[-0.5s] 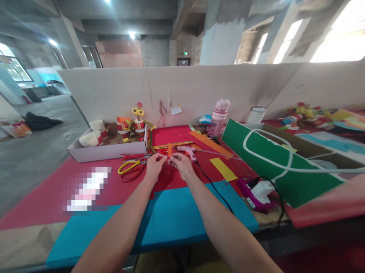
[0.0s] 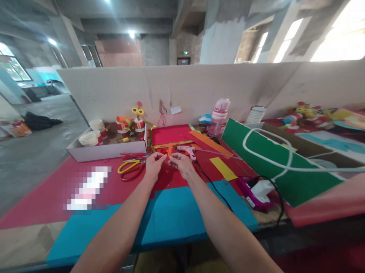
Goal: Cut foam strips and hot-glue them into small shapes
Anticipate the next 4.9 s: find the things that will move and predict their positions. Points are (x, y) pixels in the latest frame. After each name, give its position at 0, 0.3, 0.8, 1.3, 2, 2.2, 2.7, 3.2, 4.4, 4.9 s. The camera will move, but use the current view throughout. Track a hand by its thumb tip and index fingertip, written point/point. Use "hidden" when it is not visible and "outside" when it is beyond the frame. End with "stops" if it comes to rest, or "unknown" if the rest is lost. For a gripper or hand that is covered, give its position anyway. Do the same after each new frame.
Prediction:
small orange foam strip: (170, 150) (170, 151) (172, 149) (174, 150) (174, 152) (175, 153) (174, 154) (173, 153) (163, 155) (163, 155)

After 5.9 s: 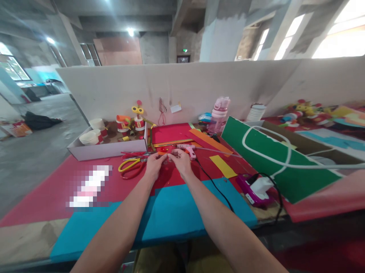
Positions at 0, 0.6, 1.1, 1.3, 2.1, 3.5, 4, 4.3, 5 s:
small orange foam strip: (163, 154) (162, 154) (164, 151) (165, 150) (166, 149) (164, 149) (166, 150) (166, 150) (169, 149)
right hand: (168, 154)/(170, 153) (166, 157)/(169, 155) (168, 154)/(169, 155) (168, 154)/(168, 156) (168, 154)/(169, 154) (175, 149)/(176, 151) (169, 154)/(170, 153) (168, 154)/(169, 153) (170, 152)/(170, 152)

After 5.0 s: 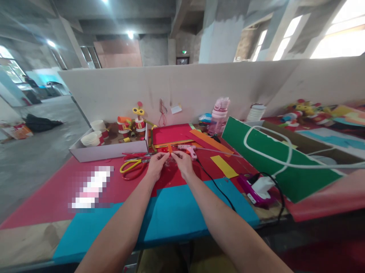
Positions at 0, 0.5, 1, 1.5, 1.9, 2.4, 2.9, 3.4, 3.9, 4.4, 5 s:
small orange foam strip: (170, 149) (169, 151) (171, 150) (168, 151) (173, 148) (174, 146) (166, 151) (167, 152) (171, 157) (173, 158) (172, 153)
left hand: (170, 153)/(170, 155) (170, 156)/(169, 157) (167, 153)/(167, 153) (168, 154)/(167, 154) (164, 151)/(163, 155) (165, 152)/(165, 155) (169, 155)/(166, 154) (169, 156)/(167, 156) (169, 157)/(173, 157) (168, 158)/(172, 156) (170, 154)/(168, 163)

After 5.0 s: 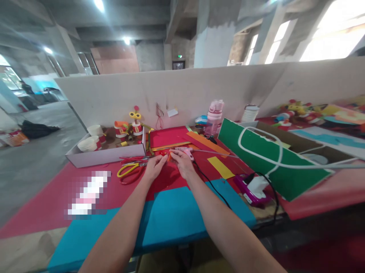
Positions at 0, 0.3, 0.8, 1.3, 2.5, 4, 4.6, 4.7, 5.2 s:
right hand: (171, 154)/(171, 151) (166, 158)/(167, 155) (166, 160)/(166, 158) (166, 160)/(167, 158) (165, 158)/(167, 157) stops

